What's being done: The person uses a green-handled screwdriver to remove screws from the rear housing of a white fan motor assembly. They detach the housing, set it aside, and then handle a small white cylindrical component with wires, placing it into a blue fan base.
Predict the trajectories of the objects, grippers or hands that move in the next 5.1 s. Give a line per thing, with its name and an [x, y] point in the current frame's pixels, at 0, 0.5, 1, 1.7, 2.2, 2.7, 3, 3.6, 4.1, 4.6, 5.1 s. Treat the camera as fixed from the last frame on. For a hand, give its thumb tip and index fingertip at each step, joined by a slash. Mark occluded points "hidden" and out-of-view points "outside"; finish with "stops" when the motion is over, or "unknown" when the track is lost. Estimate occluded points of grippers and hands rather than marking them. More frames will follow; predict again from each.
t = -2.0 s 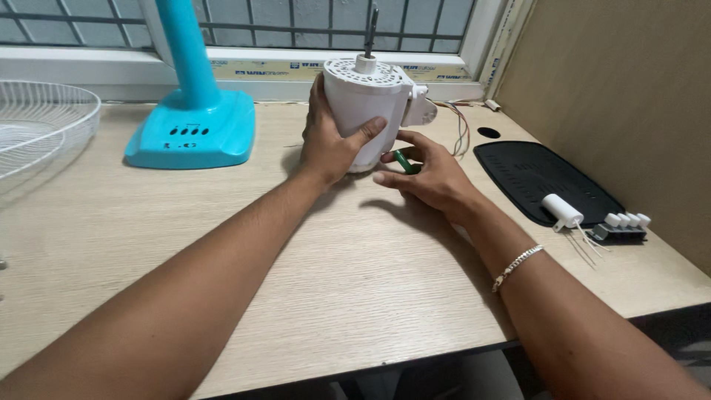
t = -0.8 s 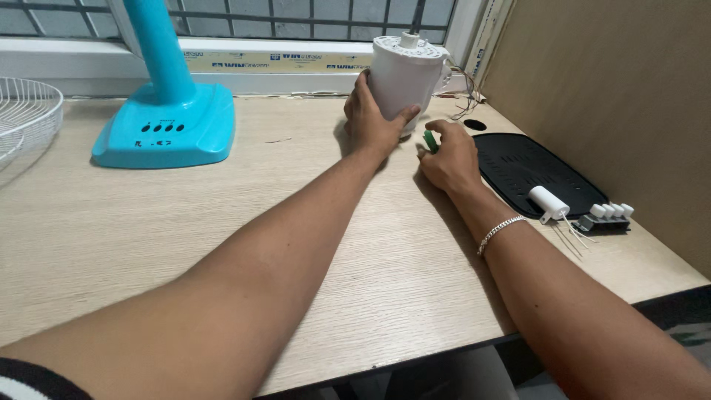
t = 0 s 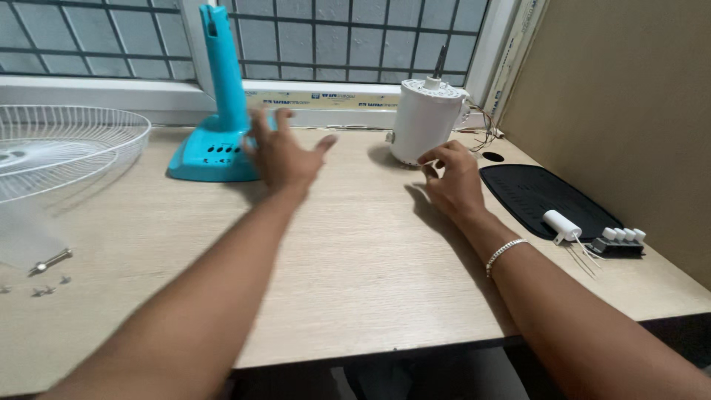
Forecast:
green-handled screwdriver: [440, 176] [435, 254] stops
blue fan base: [219, 144] [232, 140] [241, 150] [290, 142] [280, 134] [287, 136] [293, 142] [296, 147] [305, 160] stops
white cylindrical capacitor with wires: [561, 224] [561, 224] [561, 224] [561, 224] [561, 224] [561, 224] [519, 203] [406, 145] [212, 197] [71, 239] [82, 231]
left hand: [336, 144]/[292, 117] [277, 182]/[227, 150] [274, 171]/[226, 155] [227, 115]/[244, 144] [214, 95]/[230, 136] [203, 88]/[226, 136] [203, 87]/[229, 138] [218, 84]/[238, 121] [147, 86]/[179, 115] [41, 173]/[45, 152] [80, 187]/[63, 180]
right hand: [421, 174]/[418, 166] [396, 194]/[391, 189] [369, 199]/[364, 194] [345, 199]/[356, 164] [347, 195]/[355, 178] [450, 166]/[450, 153] [471, 181]/[491, 169] [405, 134]/[411, 88] [253, 130]/[276, 52] [145, 182]/[129, 118] [147, 193]/[123, 139]

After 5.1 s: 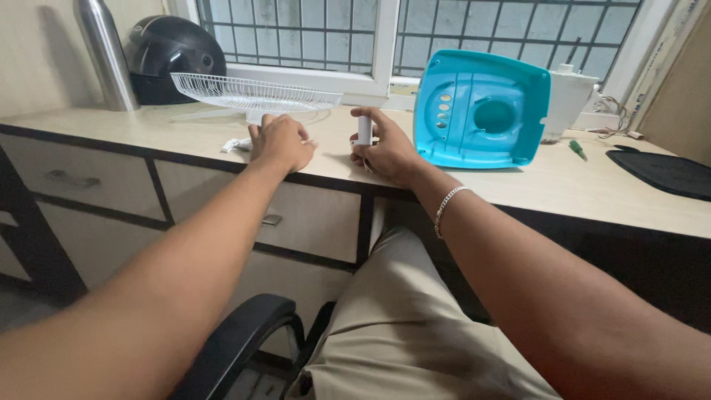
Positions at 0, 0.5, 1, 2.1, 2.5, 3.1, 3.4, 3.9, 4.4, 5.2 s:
blue fan base: [482, 110] [482, 110] [482, 110] [482, 110] [482, 110] [482, 110] [482, 110] [482, 110] [484, 116] [464, 122]
white cylindrical capacitor with wires: [364, 129] [384, 140] [488, 143] [475, 146] [475, 144] [480, 142] [479, 144] [486, 139] [539, 116] [510, 102]
small metal screw: hidden hidden [450, 135] [451, 152] [451, 153] [451, 146] [452, 149] hidden hidden [477, 109]
left hand: [315, 146]/[306, 141] [333, 122]/[329, 126] [448, 135]/[446, 128] [448, 152]/[451, 144] [450, 148]/[450, 147] [450, 150]/[449, 140] [447, 149]/[447, 140] [447, 141]/[441, 133] [425, 152]/[414, 127] [459, 111]/[474, 92]
right hand: [356, 151]/[352, 116] [366, 155]/[371, 124] [469, 159]/[477, 121] [459, 158]/[460, 132] [461, 158]/[461, 128] [461, 148]/[457, 128] [461, 151]/[456, 129] [469, 145]/[472, 131] [506, 116]/[532, 105] [483, 113]/[506, 93]

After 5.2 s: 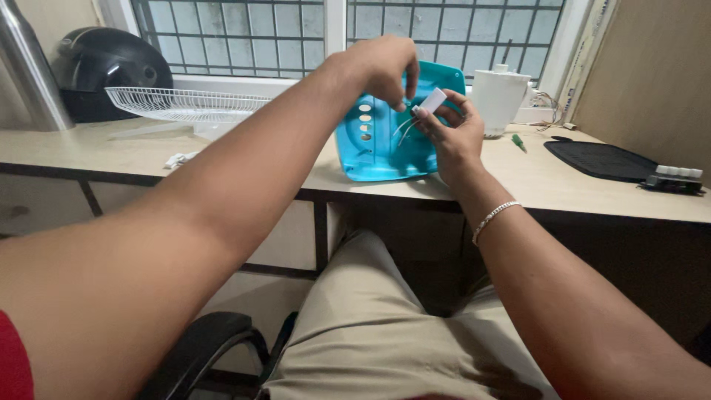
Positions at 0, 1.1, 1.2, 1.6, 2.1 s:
left hand: [395, 111]/[408, 92] [402, 119]/[410, 103] [402, 119]/[410, 103] [405, 118]/[412, 101] [408, 122]/[415, 104]

